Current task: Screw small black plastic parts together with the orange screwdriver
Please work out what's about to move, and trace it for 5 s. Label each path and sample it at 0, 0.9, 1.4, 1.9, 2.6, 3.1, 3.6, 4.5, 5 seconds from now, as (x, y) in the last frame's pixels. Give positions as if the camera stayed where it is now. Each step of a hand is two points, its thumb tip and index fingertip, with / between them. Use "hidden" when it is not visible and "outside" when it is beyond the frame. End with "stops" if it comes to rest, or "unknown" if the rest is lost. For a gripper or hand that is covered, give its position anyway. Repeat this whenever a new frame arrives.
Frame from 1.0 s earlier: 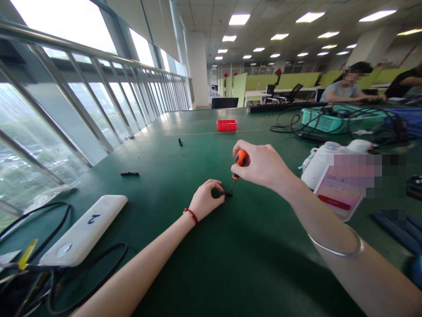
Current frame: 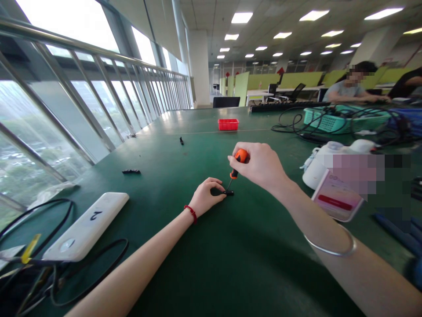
orange and black screwdriver: (235, 170) (233, 172) (233, 171) (234, 173) (233, 173) (233, 173) (234, 171) (233, 185) (233, 187)
right hand: (229, 158)/(237, 163) (227, 161)/(233, 159) (224, 165)/(230, 154) (222, 161)/(231, 160) (217, 164)/(231, 160) (221, 164)/(230, 164) (228, 161)/(231, 167) (230, 192)/(230, 189) (230, 195)/(229, 192)

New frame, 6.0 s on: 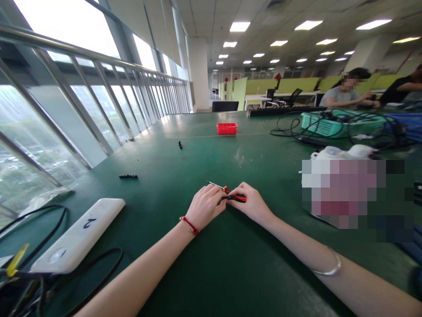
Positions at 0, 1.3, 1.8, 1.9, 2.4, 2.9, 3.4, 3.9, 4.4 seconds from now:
orange and black screwdriver: (231, 193) (231, 188) (241, 179) (241, 180) (238, 183) (236, 184) (238, 182) (247, 177) (256, 178)
small black plastic part: (226, 199) (226, 198) (222, 202) (208, 195) (156, 193) (156, 195) (159, 195) (225, 198) (224, 198)
left hand: (225, 200)/(227, 199) (226, 200)/(225, 199) (223, 203)/(224, 203) (209, 198)/(208, 199) (159, 196)/(155, 197) (160, 196)/(156, 197) (164, 198)/(161, 198) (228, 202)/(229, 200) (225, 200)/(226, 199)
right hand: (228, 201)/(227, 198) (232, 198)/(229, 196) (244, 185)/(237, 185) (243, 186)/(236, 187) (241, 189)/(235, 190) (239, 190)/(234, 191) (240, 190)/(233, 188) (248, 177)/(249, 175) (258, 167)/(260, 175)

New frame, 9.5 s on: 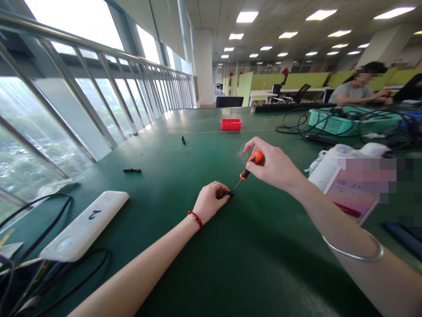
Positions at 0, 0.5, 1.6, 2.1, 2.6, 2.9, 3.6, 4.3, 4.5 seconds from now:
right hand: (246, 162)/(245, 159) (246, 156)/(247, 160) (246, 162)/(245, 158) (246, 157)/(247, 163) (244, 163)/(245, 164) (242, 159)/(247, 168) stops

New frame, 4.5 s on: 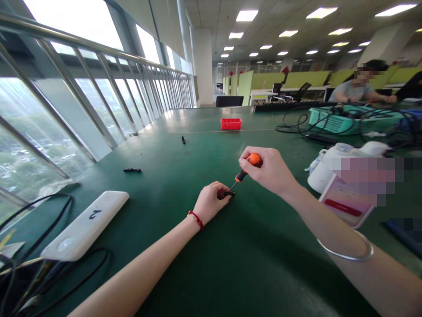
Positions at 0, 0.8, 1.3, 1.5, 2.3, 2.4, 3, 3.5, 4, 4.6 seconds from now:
right hand: (240, 162)/(244, 169) (240, 163)/(243, 164) (244, 166)/(245, 162) (242, 171)/(242, 158) (235, 167)/(241, 175) (237, 169)/(242, 178) (236, 167)/(241, 166) (235, 168)/(239, 156) (232, 165)/(239, 164) (235, 169)/(236, 155)

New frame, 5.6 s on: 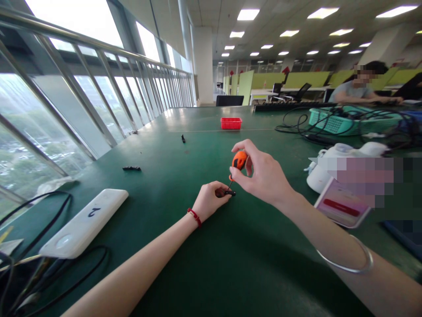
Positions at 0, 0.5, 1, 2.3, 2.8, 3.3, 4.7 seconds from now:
orange and black screwdriver: (235, 171) (239, 178) (241, 177) (238, 174) (240, 178) (251, 165) (238, 185)
right hand: (231, 169)/(234, 158) (229, 164)/(237, 156) (236, 164)/(243, 169) (232, 171)/(236, 162) (233, 165)/(238, 168) (243, 157)/(243, 168) (235, 194)/(233, 191)

